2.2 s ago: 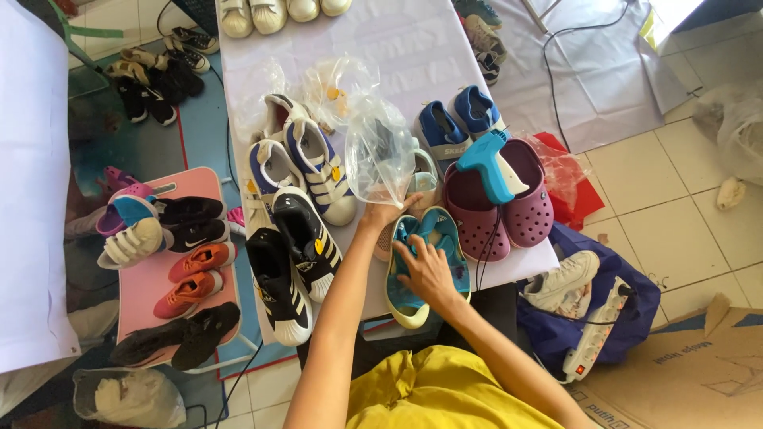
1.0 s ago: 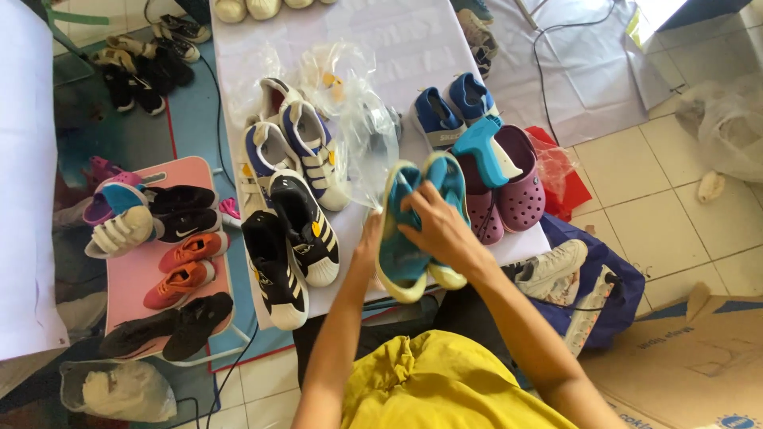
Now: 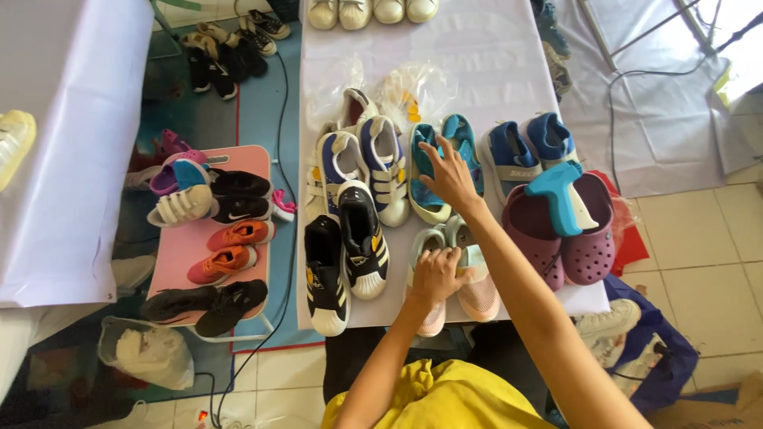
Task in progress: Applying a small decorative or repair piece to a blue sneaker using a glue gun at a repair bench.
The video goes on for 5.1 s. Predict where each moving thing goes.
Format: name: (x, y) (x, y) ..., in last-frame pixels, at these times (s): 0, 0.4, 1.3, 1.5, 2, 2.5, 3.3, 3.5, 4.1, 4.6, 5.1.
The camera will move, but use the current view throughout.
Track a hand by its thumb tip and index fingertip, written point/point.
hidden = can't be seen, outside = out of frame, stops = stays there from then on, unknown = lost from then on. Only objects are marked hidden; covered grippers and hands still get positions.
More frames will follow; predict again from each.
pink and mint slip-on shoe (first of pair): (426, 280) (427, 281) (434, 273) (430, 272) (432, 266) stops
clear plastic bag of yellow tags: (415, 95) (415, 95) (415, 95) (415, 95) (415, 95) (415, 95) (422, 95) (422, 96) (413, 99) (414, 99) (418, 76)
left hand: (475, 272)/(456, 257) (473, 272)/(459, 249) (452, 312)/(422, 270) (446, 302)/(413, 272) (444, 289)/(416, 255) (449, 279)/(426, 249) stops
right hand: (423, 178)/(422, 145) (471, 265)/(472, 242) (467, 302)/(480, 267) (488, 300)/(494, 268) (528, 227)/(535, 209) (439, 128)/(429, 122) (414, 102)/(409, 106) (416, 105)/(411, 107) (424, 96)/(425, 99) (441, 101)/(443, 102) (450, 63)/(452, 62)

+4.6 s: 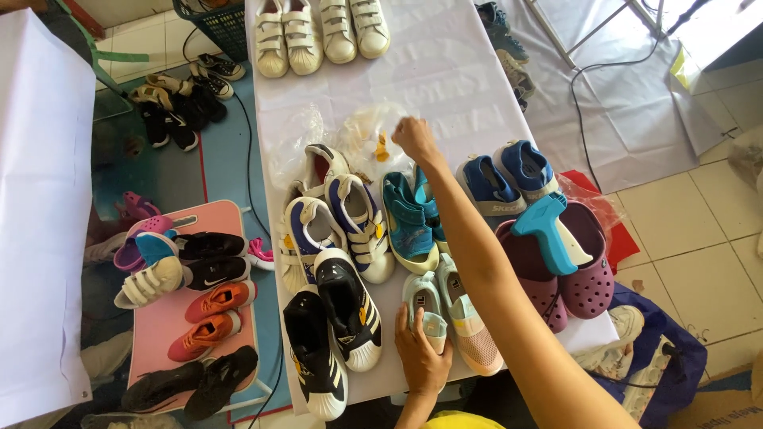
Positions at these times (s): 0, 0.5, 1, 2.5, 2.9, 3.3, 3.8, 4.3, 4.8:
teal sandal shoe with cream toe: (408, 222) (408, 222) (408, 222) (408, 222) (408, 222) (408, 222) (410, 209) (417, 234) (422, 242)
teal sandal shoe with yellow tag: (429, 203) (429, 203) (429, 203) (429, 203) (429, 203) (429, 203) (446, 200) (467, 225) (471, 231)
pink and mint slip-on shoe (first of pair): (423, 316) (423, 315) (420, 314) (425, 314) (429, 314) (445, 348) stops
clear plastic bag of yellow tags: (377, 138) (376, 119) (432, 136) (428, 123) stops
left hand: (445, 333)/(419, 309) (443, 330)/(418, 307) (442, 328)/(416, 303) (446, 328)/(422, 298) (447, 316)/(419, 287) (455, 259)/(445, 235) (449, 209)/(417, 189) (447, 227)/(443, 224) (450, 229)/(435, 220)
right hand: (404, 138)/(406, 139) (406, 106)/(408, 105) (462, 138)/(457, 135) (483, 295)/(477, 288) (487, 335)/(484, 325) (481, 331)/(477, 324) (475, 336)/(475, 332) stops

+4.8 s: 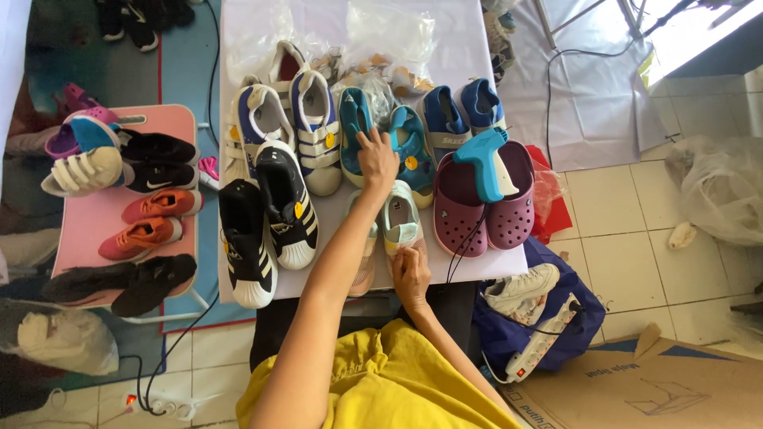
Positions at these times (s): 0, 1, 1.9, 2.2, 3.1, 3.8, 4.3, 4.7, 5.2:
teal sandal shoe with cream toe: (355, 131) (369, 152) stops
clear plastic bag of black loop fasteners: (377, 93) (382, 87) (423, 146) (414, 141) (395, 76) (407, 104) (424, 102) (413, 106) (413, 106)
left hand: (396, 156)/(384, 144) (366, 37)/(362, 45) (381, 86)/(363, 68) (403, 170)/(413, 177) (390, 79)/(378, 71) (400, 92)/(394, 95) (397, 55)/(400, 72) (375, 136)/(381, 150) (380, 160)/(384, 171)
right hand: (399, 254)/(400, 253) (407, 250)/(406, 252) (404, 250)/(403, 250) (402, 252)/(401, 252) (400, 253)/(400, 253) (405, 251)/(403, 251) (406, 252)/(404, 252) (421, 251)/(423, 242) (426, 116)/(427, 93)

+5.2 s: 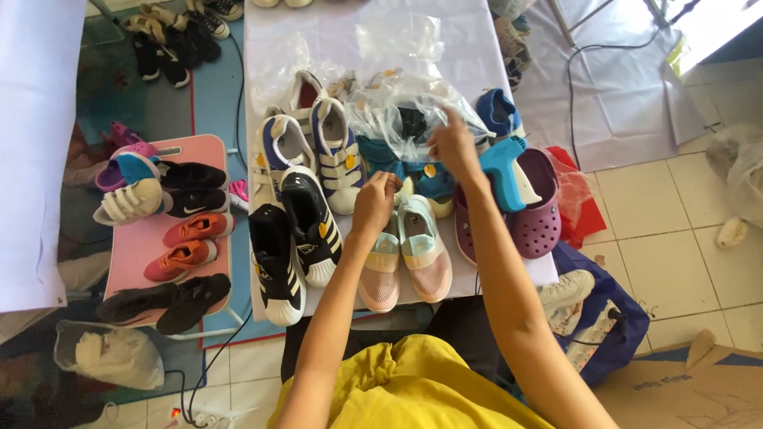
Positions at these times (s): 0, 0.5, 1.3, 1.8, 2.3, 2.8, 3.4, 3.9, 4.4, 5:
clear plastic bag of black loop fasteners: (423, 119) (421, 129) (420, 137) stops
small round yellow tag: hidden hidden hidden hidden hidden hidden hidden (406, 342) (404, 345) (386, 328)
thin black loop fastener: hidden hidden hidden (421, 294) (391, 301) (372, 311) (373, 331) hidden hidden hidden
left hand: (394, 177)/(399, 187) (386, 181)/(394, 186) (419, 191)/(426, 186) (403, 297)/(406, 301) (329, 302)/(339, 299) (304, 316)/(313, 296) (303, 306)/(316, 302) (387, 327)/(390, 329) (404, 350)/(403, 342) (382, 337)/(378, 327)
right hand: (437, 131)/(437, 107) (415, 131)/(430, 130) (472, 214)/(467, 228) (448, 296)/(448, 303) (454, 306)/(446, 305) (427, 325)/(421, 324) (441, 321)/(426, 311) (405, 353)/(401, 326) (408, 353)/(409, 323) (474, 230)/(481, 227)

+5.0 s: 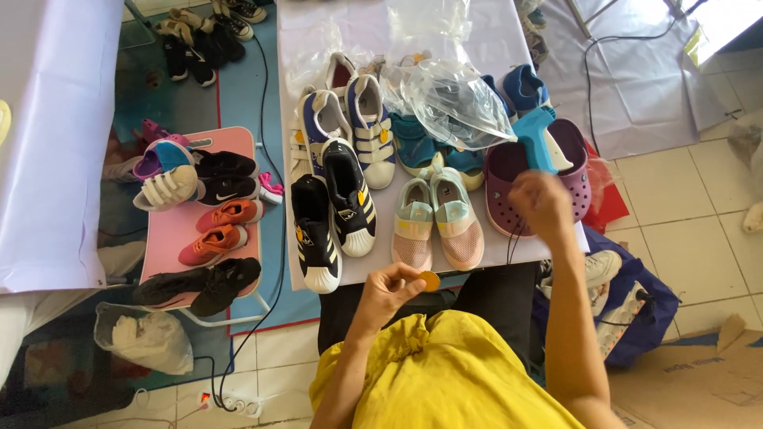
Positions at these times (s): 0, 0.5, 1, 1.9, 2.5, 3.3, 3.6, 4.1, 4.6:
small round yellow tag: (428, 281) (412, 285) (401, 273) (410, 258) stops
blue and white tagging gun: (540, 139) (534, 130) (596, 160) (457, 328) (461, 321) (451, 321) stops
left hand: (425, 289)/(420, 281) (410, 289)/(406, 285) (400, 275)/(400, 266) (408, 265)/(405, 252) (414, 263)/(409, 261) (406, 265)/(398, 268) (409, 263)/(395, 263) (408, 260)/(404, 260) (411, 261)/(404, 265)
right hand: (509, 191)/(517, 188) (521, 157)/(541, 128) (562, 173)/(577, 148) (434, 357)/(419, 290) (434, 342)/(427, 286) (424, 342)/(422, 281) (425, 337)/(423, 276) stops

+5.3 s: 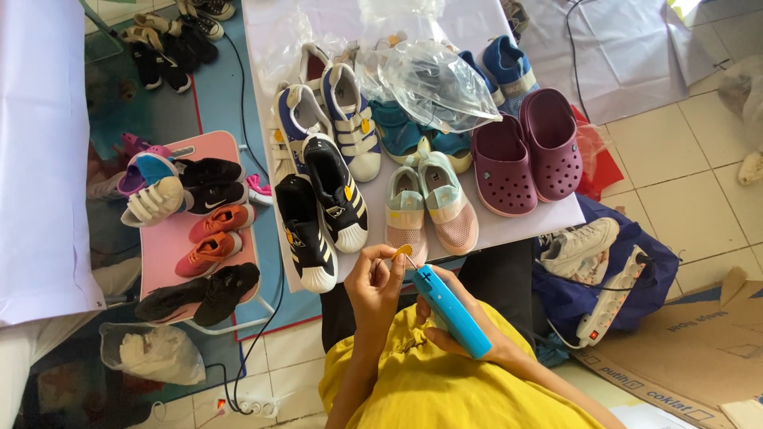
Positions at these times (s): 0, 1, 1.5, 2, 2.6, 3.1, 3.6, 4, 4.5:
blue and white tagging gun: (449, 311) (474, 323) (457, 317) (471, 309) (458, 300) (454, 296) (455, 292) stops
left hand: (400, 257)/(396, 260) (431, 285)/(433, 283) (417, 279)/(419, 277) (427, 271)/(430, 269) (416, 266)/(419, 265) (413, 262)/(417, 260) (418, 263)/(420, 256) (415, 262)/(417, 254) (406, 266)/(411, 261)
right hand: (422, 331)/(418, 268) (447, 341)/(444, 335) (433, 328)/(428, 275) (448, 323)/(437, 262) (430, 317)/(427, 257) (429, 313)/(423, 253) (429, 309)/(425, 247) (433, 312)/(424, 245) (429, 315)/(418, 245)

